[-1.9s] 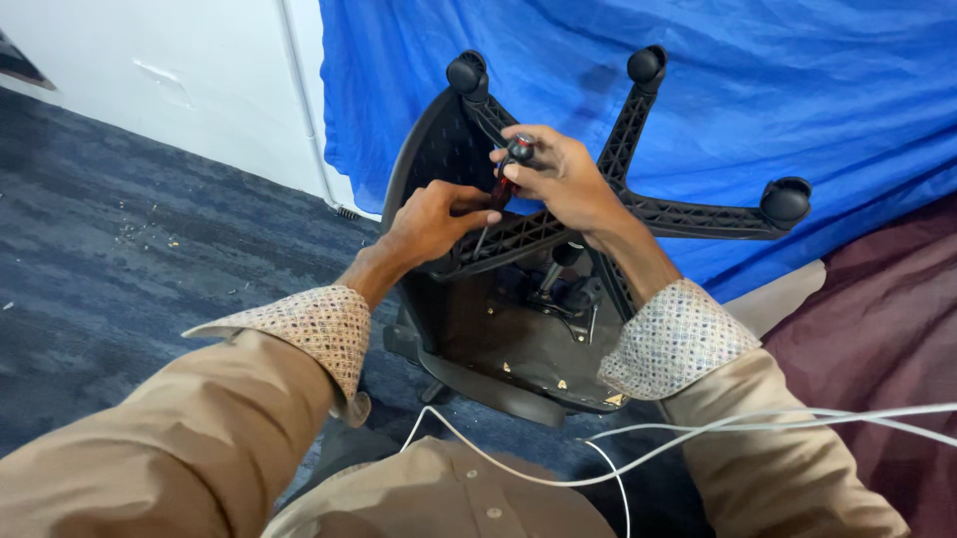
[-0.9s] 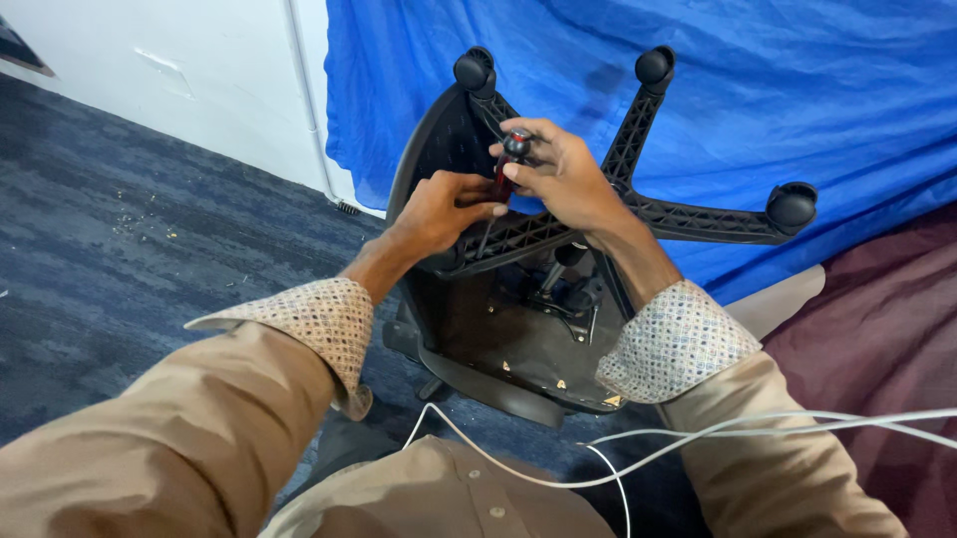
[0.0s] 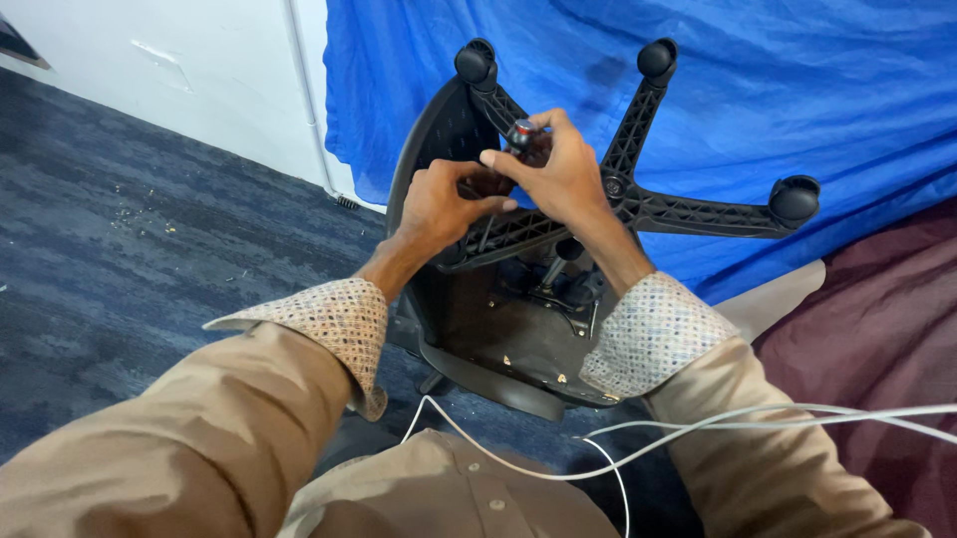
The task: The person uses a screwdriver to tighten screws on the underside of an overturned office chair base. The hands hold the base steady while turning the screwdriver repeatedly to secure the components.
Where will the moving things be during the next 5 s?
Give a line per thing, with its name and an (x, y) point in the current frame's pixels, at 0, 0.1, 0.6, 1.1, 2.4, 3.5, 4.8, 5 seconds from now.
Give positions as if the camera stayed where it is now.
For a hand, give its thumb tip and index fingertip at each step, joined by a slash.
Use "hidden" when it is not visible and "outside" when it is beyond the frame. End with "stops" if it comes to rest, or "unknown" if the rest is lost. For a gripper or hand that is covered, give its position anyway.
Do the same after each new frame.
right hand: (492, 157)/(522, 129) (493, 155)/(503, 117) (498, 156)/(506, 125) (493, 158)/(518, 131) (506, 158)/(503, 123) (486, 150)/(506, 123) (497, 156)/(504, 120) (495, 149)/(535, 124)

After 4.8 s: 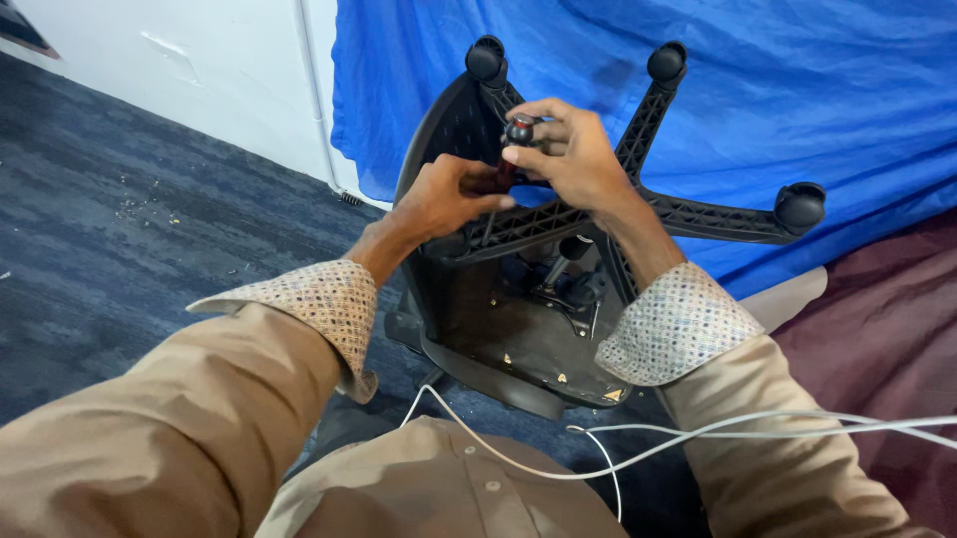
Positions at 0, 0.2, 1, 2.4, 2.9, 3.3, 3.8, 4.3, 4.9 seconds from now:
red and black screwdriver: (505, 173) (515, 171) (512, 174) (519, 179) (527, 171) stops
left hand: (509, 204)/(504, 180) (514, 205)/(503, 182) (510, 203)/(508, 180) (527, 209)/(513, 181) (527, 196)/(511, 177) (531, 196)/(516, 187) (525, 196)/(512, 184) (532, 196)/(512, 185) (534, 197)/(513, 184)
right hand: (509, 154)/(516, 118) (506, 146)/(546, 123) (513, 157)/(522, 123) (512, 151)/(543, 144) (529, 149)/(547, 125) (518, 138)/(519, 103) (508, 152)/(524, 122) (519, 155)/(548, 126) (508, 143)/(543, 120)

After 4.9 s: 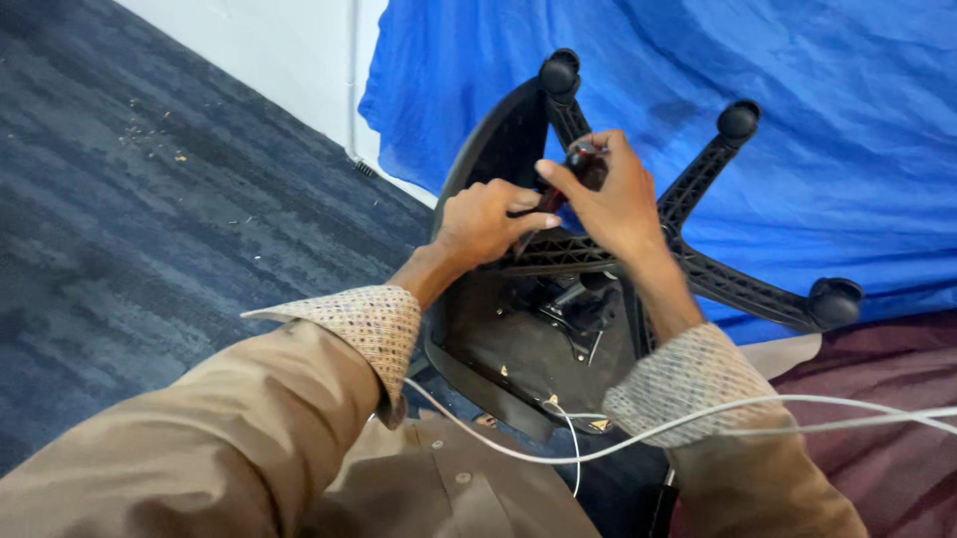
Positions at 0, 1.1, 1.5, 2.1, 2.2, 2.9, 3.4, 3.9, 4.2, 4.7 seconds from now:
right hand: (542, 168)/(580, 151) (551, 171)/(593, 161) (555, 179)/(588, 165) (554, 174)/(594, 167) (552, 169)/(591, 164) (564, 173)/(585, 156) (558, 168)/(579, 166) (562, 172)/(604, 162) (576, 176)/(582, 145) (580, 180)/(585, 147)

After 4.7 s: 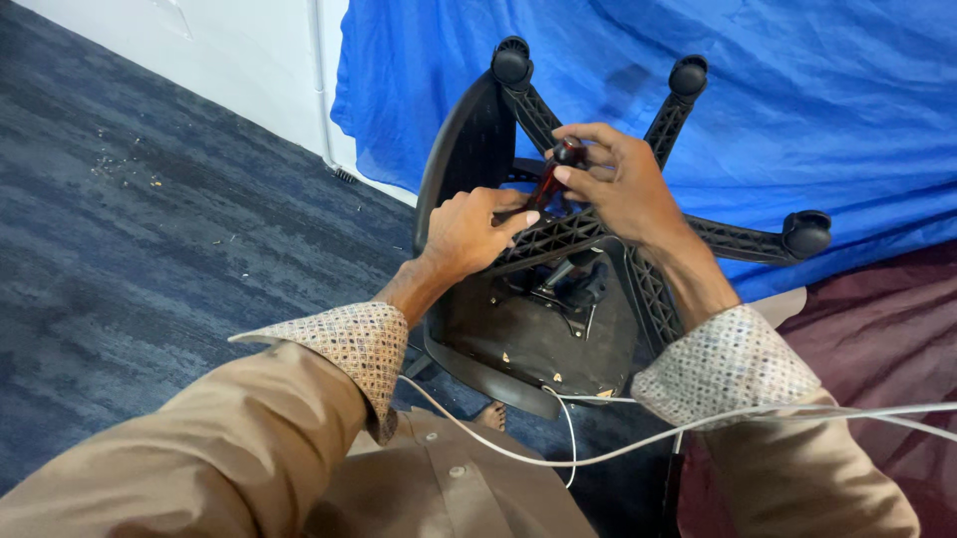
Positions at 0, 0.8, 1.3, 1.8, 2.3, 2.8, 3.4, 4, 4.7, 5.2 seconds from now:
red and black screwdriver: (546, 187) (547, 194) (544, 191) (543, 187) (541, 185) (545, 201) (588, 196) (607, 198) (561, 192) (558, 192)
left hand: (541, 220)/(529, 203) (546, 224)/(523, 205) (549, 230)/(521, 205) (541, 221)/(525, 207) (539, 210)/(527, 200) (516, 234)/(513, 213) (506, 234)/(512, 228) (506, 269)/(503, 258) (564, 223)/(543, 195) (563, 219)/(553, 192)
right hand: (555, 171)/(558, 137) (540, 165)/(583, 155) (539, 170)/(569, 154) (547, 172)/(553, 139) (540, 170)/(546, 135) (539, 170)/(558, 150) (602, 172)/(620, 137) (628, 174)/(646, 142) (556, 166)/(568, 147) (554, 167)/(579, 157)

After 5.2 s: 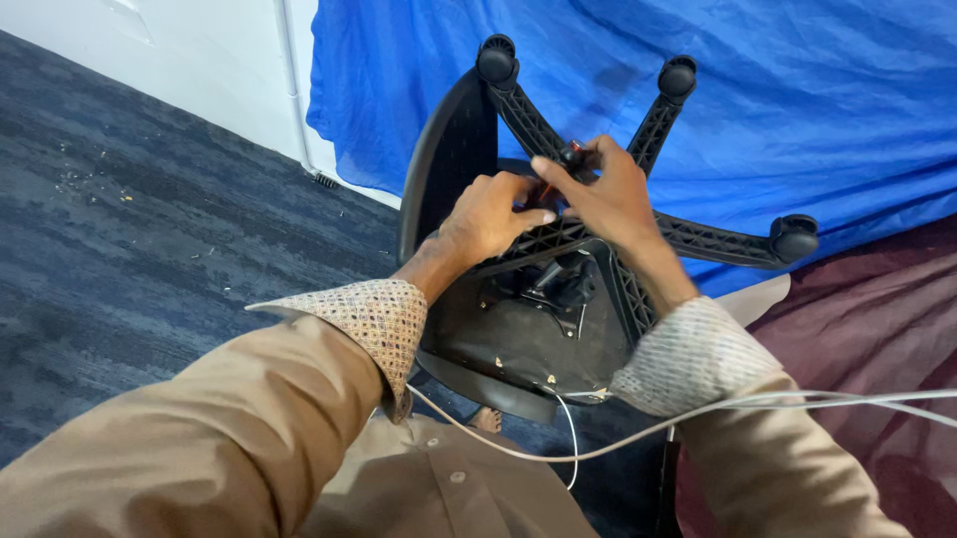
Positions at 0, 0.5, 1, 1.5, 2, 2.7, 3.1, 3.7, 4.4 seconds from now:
left hand: (552, 216)/(541, 191) (553, 216)/(539, 191) (547, 220)/(535, 191) (548, 223)/(531, 190) (537, 229)/(521, 201) (542, 213)/(517, 193) (537, 223)/(511, 200) (542, 225)/(518, 201) (540, 225)/(524, 209)
right hand: (542, 166)/(565, 156) (553, 161)/(578, 157) (543, 163)/(579, 153) (544, 170)/(582, 157) (536, 175)/(568, 152) (523, 169)/(563, 152) (541, 171)/(568, 146) (532, 170)/(572, 155) (536, 164)/(567, 152)

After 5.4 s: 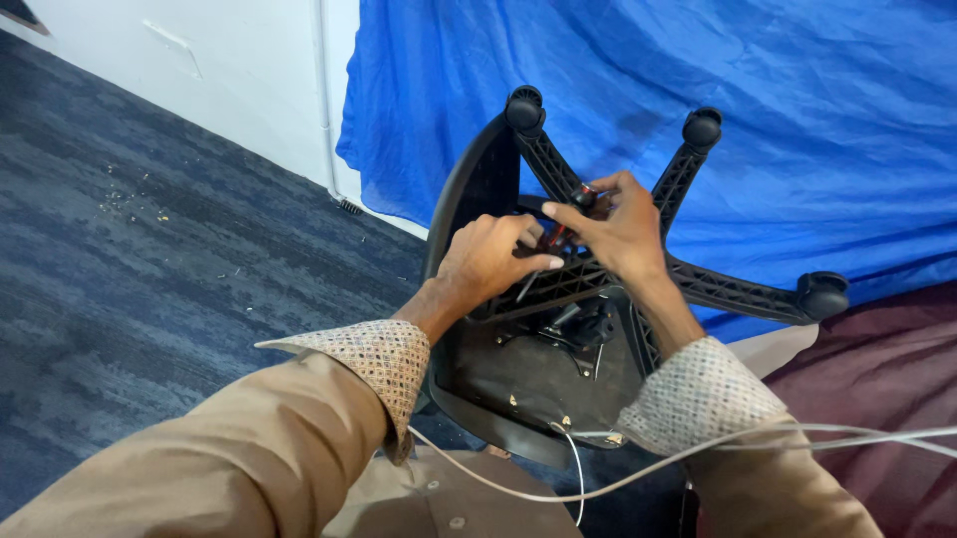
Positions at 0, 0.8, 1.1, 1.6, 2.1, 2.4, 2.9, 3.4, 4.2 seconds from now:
red and black screwdriver: (556, 235) (555, 231) (551, 232) (558, 231) (556, 232) (558, 228) (546, 217) (551, 217) (549, 210)
left hand: (555, 263)/(537, 240) (557, 256)/(540, 229) (552, 259)/(537, 237) (556, 263)/(536, 232) (558, 257)/(540, 229) (556, 253)/(539, 237) (558, 238)/(541, 219) (554, 252)/(535, 225) (554, 236)/(536, 213)
right hand: (556, 209)/(590, 194) (559, 207)/(565, 181) (555, 212)/(583, 191) (559, 205)/(581, 190) (558, 214)/(573, 188) (545, 204)/(568, 193) (541, 191)/(577, 180) (542, 188)/(587, 177) (542, 181)/(550, 160)

